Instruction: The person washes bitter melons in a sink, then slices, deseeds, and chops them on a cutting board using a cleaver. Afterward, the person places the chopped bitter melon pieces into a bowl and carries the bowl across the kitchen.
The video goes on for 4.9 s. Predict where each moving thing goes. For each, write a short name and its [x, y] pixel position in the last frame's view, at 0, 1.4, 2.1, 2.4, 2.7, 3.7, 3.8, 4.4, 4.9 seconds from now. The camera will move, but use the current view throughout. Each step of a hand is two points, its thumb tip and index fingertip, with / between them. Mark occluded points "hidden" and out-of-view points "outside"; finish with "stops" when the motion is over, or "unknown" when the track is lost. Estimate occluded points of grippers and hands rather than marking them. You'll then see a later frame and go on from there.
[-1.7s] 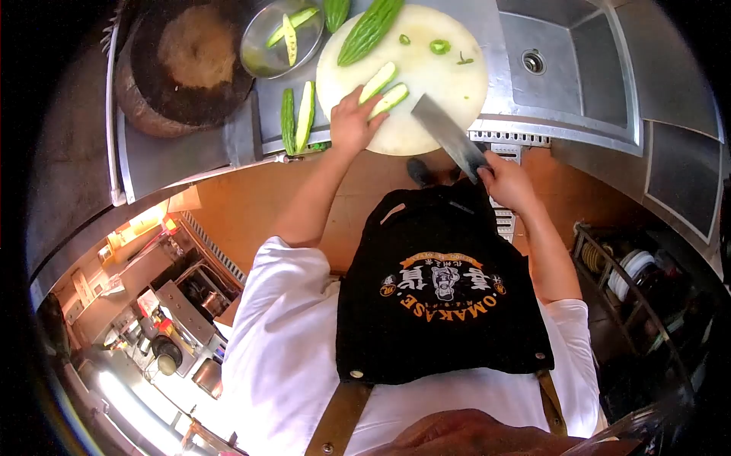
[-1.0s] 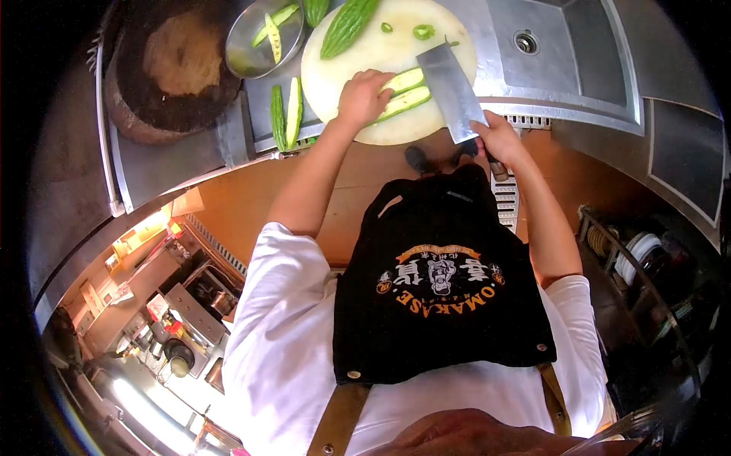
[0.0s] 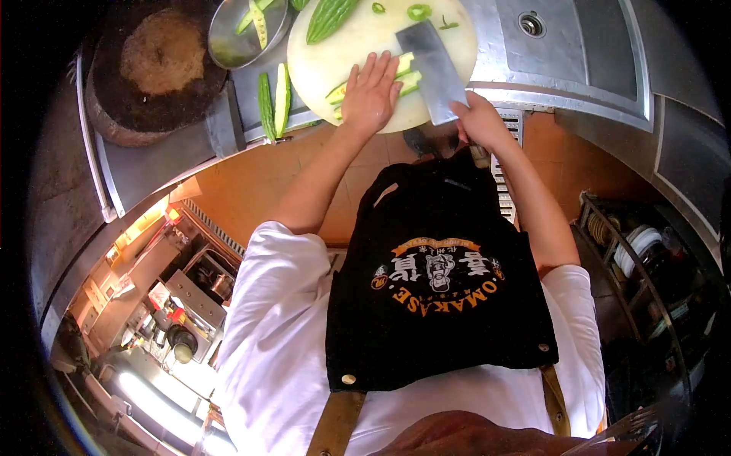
steel cleaver: [434, 72] [410, 116] [349, 78] [310, 99] [361, 90] [454, 56] [437, 74] [444, 22] [421, 9]
pair of bitter melon strips: [394, 80] [429, 75] [425, 78] [267, 84] stops
pale bitter melon pith strips: hidden [407, 77] [402, 78] [293, 45] [257, 27] stops
bitter melon: [331, 16] [331, 16] [331, 16] [331, 16] [331, 16] [331, 16] [331, 16] outside [363, 54]
bitter melon end scraps: [419, 13] [419, 13] [419, 13] [419, 13] [419, 13] [432, 38] [415, 39] hidden hidden
left hand: [400, 84]/[395, 58] [399, 107]/[368, 69] [389, 107]/[353, 74] [281, 59]/[238, 50] [304, 49]/[274, 39] [444, 39]/[419, 8] [439, 51]/[415, 26] outside [385, 67]/[358, 39]
right hand: [450, 103]/[449, 108] [416, 137]/[422, 145] [379, 133]/[386, 132] [321, 115]/[335, 106] [393, 118]/[395, 112] [462, 87]/[467, 89] [441, 102]/[445, 100] [457, 66]/[455, 62] [481, 39]/[478, 29]

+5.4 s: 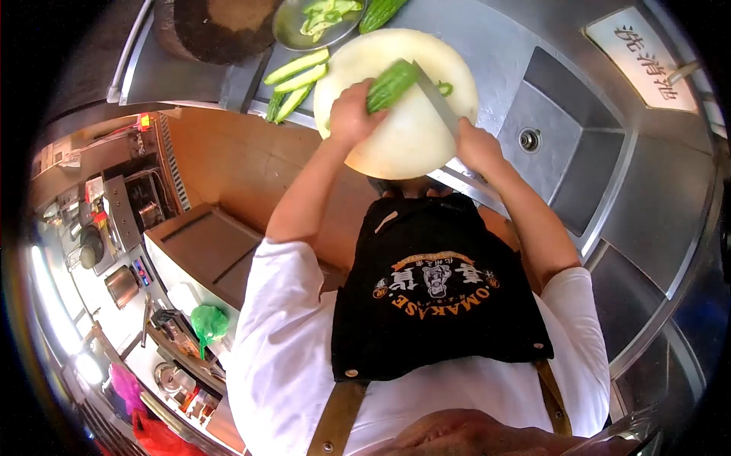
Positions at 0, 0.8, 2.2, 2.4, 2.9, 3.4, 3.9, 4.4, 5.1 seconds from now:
steel cleaver: [437, 100] [413, 106] [359, 80] [380, 99] [389, 103] [407, 131] [363, 104] [361, 100] [401, 152]
bitter melon: [383, 91] [347, 120] [362, 110] [366, 115] [371, 117] hidden hidden hidden hidden
left hand: [384, 110]/[369, 81] [351, 117]/[343, 118] [374, 110]/[372, 102] [377, 110]/[374, 102] [392, 126]/[387, 111] [375, 140]/[371, 122] [364, 141]/[360, 120] stops
right hand: [463, 136]/[464, 129] [440, 142]/[445, 137] [389, 104]/[399, 100] [402, 119]/[415, 114] [412, 140]/[422, 135] [435, 168]/[443, 158] [388, 139]/[394, 127] [383, 132]/[395, 123] [436, 191]/[441, 179]

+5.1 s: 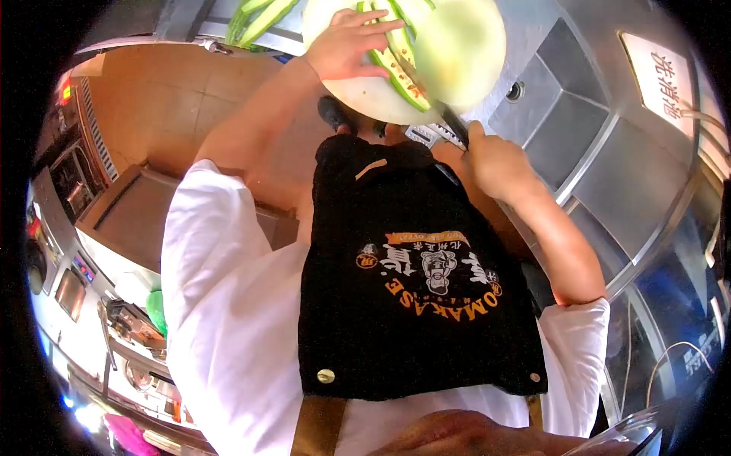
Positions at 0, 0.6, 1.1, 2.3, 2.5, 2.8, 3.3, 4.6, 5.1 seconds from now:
steel cleaver: [432, 99] [497, 95] [480, 119] [473, 107] [465, 116] [456, 120] [449, 112] [394, 89] [372, 84]
bitter melon half: [395, 59] [404, 60] [409, 69] [406, 71] [404, 69] [408, 70] [404, 72] [425, 69] [422, 73]
seedy bitter melon pith strips: hidden hidden hidden hidden hidden hidden [432, 80] [406, 64] [402, 69]
left hand: [383, 71]/[376, 51] [413, 85]/[440, 66] [448, 99]/[455, 90] [448, 96]/[450, 85] [445, 95]/[451, 79] [446, 91]/[461, 63] [405, 87]/[416, 56] [388, 85]/[381, 33] [388, 82]/[374, 27]
right hand: [476, 153]/[477, 138] [519, 140]/[520, 140] [476, 149]/[469, 150] [469, 140]/[462, 140] [461, 147]/[453, 144] [452, 145]/[446, 144] [449, 133]/[442, 136] [392, 112]/[394, 122] [369, 107]/[382, 115]

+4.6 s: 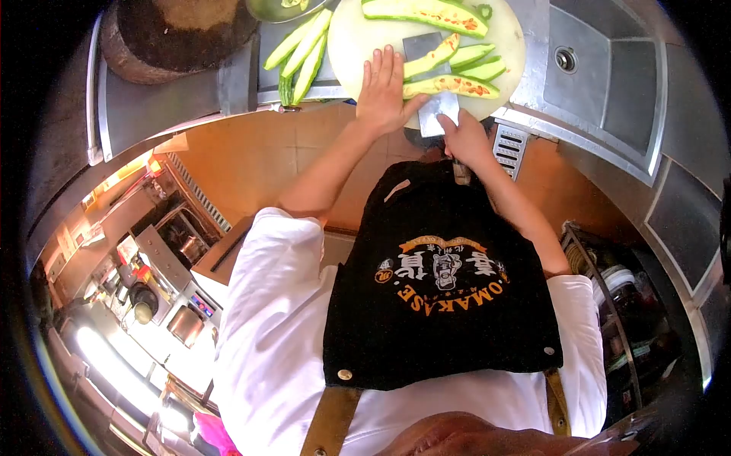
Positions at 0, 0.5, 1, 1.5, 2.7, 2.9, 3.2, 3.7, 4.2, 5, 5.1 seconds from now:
steel cleaver: [434, 97] [414, 100] [393, 63] [380, 51] [508, 40] [436, 23] [398, 28] [427, 32] [455, 50] [493, 78] [528, 101]
bitter melon half: [457, 68] [458, 73] [455, 60] [302, 56] stops
bitter melon half: [425, 14] [425, 14] [425, 14] [425, 14] [428, 20] [433, 44] [436, 46] [437, 47] [430, 49] [436, 47] [440, 43]
seedy bitter melon pith strips: [436, 71] [439, 78] [433, 68] outside outside stops
left hand: [426, 96]/[396, 54] [424, 93]/[388, 51] [421, 90]/[381, 52] outside [424, 35]/[434, 24] [426, 59]/[436, 46] [428, 58]/[434, 45] [430, 59]/[433, 45] [435, 68]/[435, 52] [439, 66]/[456, 38] [449, 64]/[468, 38]
right hand: [439, 119]/[449, 127] [419, 121]/[436, 125] [412, 117]/[426, 105] [416, 84]/[427, 77] [534, 87]/[531, 77] [511, 58]/[482, 30] [479, 44]/[427, 23] [494, 47]/[446, 22] [520, 90]/[481, 52] [552, 137]/[536, 105] [561, 143]/[554, 119]

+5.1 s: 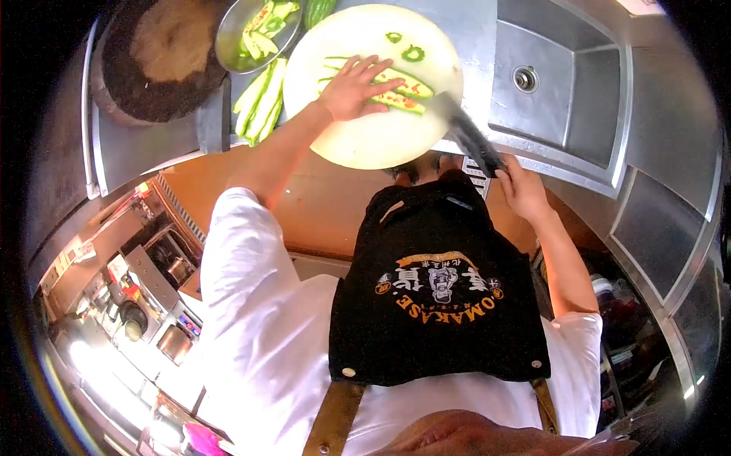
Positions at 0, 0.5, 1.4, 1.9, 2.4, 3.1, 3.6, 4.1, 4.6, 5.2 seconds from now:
steel cleaver: [465, 133] [467, 107] [462, 103] [458, 117] [429, 109] [419, 128] [390, 138] [379, 144] [314, 114] [473, 105]
bitter melon half: [379, 87] [401, 101] [403, 103] [399, 103] [390, 103] [387, 111] [395, 99] [394, 114] [389, 110] [393, 106]
seedy bitter melon pith strips: hidden hidden hidden hidden hidden [410, 103] [391, 95] [395, 100] [343, 96] [261, 35]
left hand: [387, 107]/[403, 80] [421, 106]/[425, 87] [421, 106]/[427, 89] [420, 105]/[425, 88] [419, 106]/[403, 72] [382, 126]/[373, 99] [388, 135]/[362, 98] [383, 132]/[346, 99] [329, 106]/[285, 82] [384, 125]/[377, 91]
right hand: [499, 171]/[491, 148] [477, 141]/[474, 142] [473, 135]/[469, 137] [464, 142]/[461, 147] [439, 134]/[440, 140] [426, 154]/[431, 159] [399, 157]/[406, 159] [381, 163]/[392, 166] [332, 146]/[343, 133] [477, 147]/[477, 139]

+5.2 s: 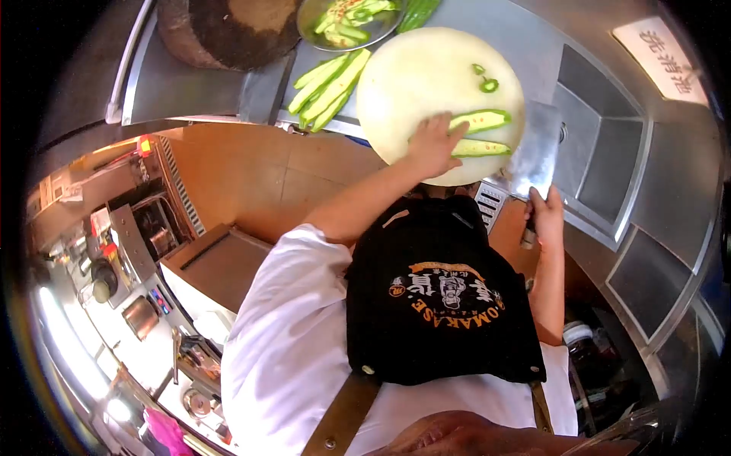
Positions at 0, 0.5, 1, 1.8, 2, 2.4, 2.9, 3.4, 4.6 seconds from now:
steel cleaver: [533, 150] [515, 104] [464, 88] [560, 145] [532, 112] [498, 120] [497, 120] [479, 119] [462, 109]
bitter melon half: [474, 133] [362, 75] [342, 93] stops
bitter melon: [419, 13] [419, 13] [419, 13] [461, 10] [445, 103] [435, 125] [435, 120] [389, 120] [435, 126]
left hand: [455, 147]/[460, 115] [350, 104]/[346, 79] [464, 74]/[452, 51] [461, 22]/outside [455, 114]/[447, 81] [448, 136]/[437, 105] [448, 132]/[434, 101] [407, 127]/[378, 115] [436, 143]/[452, 126]
right hand: [529, 187]/[529, 181] [523, 136]/[523, 136] [471, 119]/[470, 120] [558, 182]/[556, 177] [546, 159]/[545, 154] [523, 158]/[525, 154] [523, 157]/[526, 153] [500, 165]/[503, 157] [496, 146]/[500, 141]

